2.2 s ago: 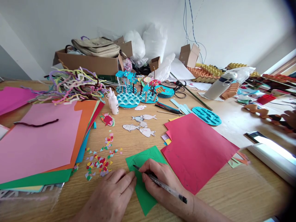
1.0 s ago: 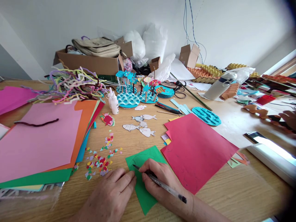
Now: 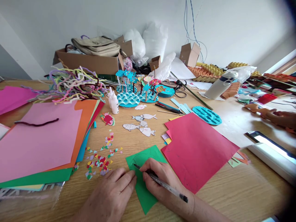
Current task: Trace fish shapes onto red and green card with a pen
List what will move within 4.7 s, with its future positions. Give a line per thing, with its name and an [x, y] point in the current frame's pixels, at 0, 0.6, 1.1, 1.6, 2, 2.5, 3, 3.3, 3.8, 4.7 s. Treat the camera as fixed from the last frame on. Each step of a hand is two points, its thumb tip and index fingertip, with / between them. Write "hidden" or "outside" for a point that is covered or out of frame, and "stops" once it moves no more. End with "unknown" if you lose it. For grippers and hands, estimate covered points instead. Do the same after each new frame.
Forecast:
clear pen with black ends: [160, 183] [161, 183] [160, 183] [160, 183] [159, 183] [160, 183] [160, 183] [160, 183] [159, 183] [182, 188]
right hand: [146, 174]/[142, 175] [147, 173]/[142, 175] [146, 174]/[142, 175] [146, 173]/[142, 175] [146, 173]/[141, 175] [146, 173]/[142, 175] [147, 174]/[142, 175] [146, 174]/[142, 175] [146, 174]/[141, 175] [161, 170]/[155, 170]

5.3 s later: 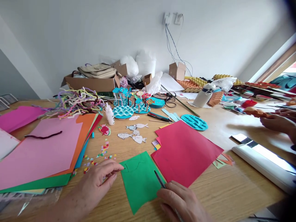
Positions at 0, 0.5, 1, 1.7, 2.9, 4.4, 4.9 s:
clear pen with black ends: [167, 194] [162, 167] [165, 139] [162, 140] [162, 140] [161, 143] [161, 148]
left hand: [114, 170]/[123, 172] [113, 146]/[121, 147] [125, 136]/[125, 132] [126, 136]/[126, 133] [126, 139]/[126, 135] [132, 123]/[132, 119] unknown
right hand: [164, 199]/[157, 201] [153, 156]/[147, 158] [157, 135]/[154, 134] [156, 136]/[152, 136] [155, 137]/[151, 136] [155, 138]/[150, 139] [155, 141]/[148, 142]

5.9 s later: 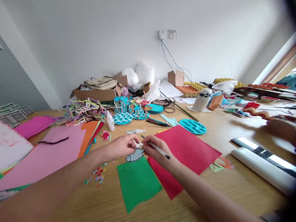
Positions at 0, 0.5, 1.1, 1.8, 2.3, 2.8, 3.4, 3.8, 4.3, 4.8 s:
clear pen with black ends: [156, 148] [154, 172] [150, 176] [147, 177] [144, 177] [146, 177] [146, 179] [167, 172] [145, 197] [145, 195]
white paper fish template: [135, 156] [133, 183] [131, 183] [133, 181] [132, 182] [131, 180] [131, 181] [132, 180] [130, 180] [128, 181]
left hand: [134, 152]/[139, 145] [109, 174]/[119, 179] [117, 194]/[128, 199] [119, 197]/[133, 190] [118, 199]/[132, 191] [117, 198]/[131, 190] [116, 197]/[130, 189] [116, 197]/[131, 191] [118, 198]/[131, 189] [112, 186]/[126, 189]
right hand: [144, 147]/[144, 144] [144, 173]/[142, 170] [143, 173]/[140, 172] [142, 173]/[138, 169] [140, 174]/[137, 168] [143, 177]/[136, 168] [143, 176]/[136, 172] [154, 161]/[154, 161] [135, 188]/[134, 191] [137, 185]/[133, 190]

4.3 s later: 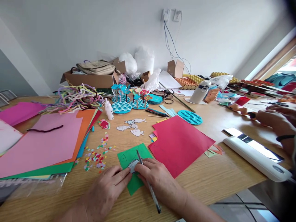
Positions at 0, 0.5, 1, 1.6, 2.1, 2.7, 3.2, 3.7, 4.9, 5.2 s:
clear pen with black ends: [148, 180] [148, 179] [150, 171] [149, 167] [147, 172] [155, 173] [161, 177] [148, 174] [146, 177] [146, 178]
left hand: [121, 182]/[134, 174] [115, 172]/[129, 174] [121, 179]/[135, 173] [121, 178]/[134, 174] [121, 177]/[134, 175] [129, 169]/[135, 174] [133, 168]/[133, 174] [131, 168]/[131, 176] stops
right hand: [138, 172]/[136, 175] [139, 170]/[136, 174] [143, 169]/[136, 167] [142, 166]/[138, 164] [140, 169]/[135, 168] [141, 167]/[135, 162] [144, 177]/[142, 177] [134, 175]/[132, 176] [134, 175]/[131, 177] [134, 176]/[131, 179]

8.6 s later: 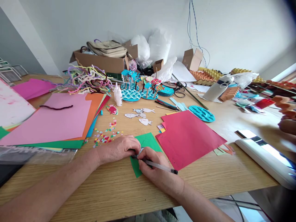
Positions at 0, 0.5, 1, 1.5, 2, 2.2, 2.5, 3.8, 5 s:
clear pen with black ends: [155, 165] [154, 165] [154, 166] [156, 167] [156, 166] [155, 167] [158, 166] [158, 166] [165, 157]
right hand: [142, 161]/[139, 162] [141, 161]/[138, 163] [141, 162]/[138, 163] [143, 163]/[140, 164] [142, 162]/[139, 163] [142, 163]/[139, 163] [144, 163]/[142, 164] [144, 163]/[143, 165] [152, 159]/[153, 160]

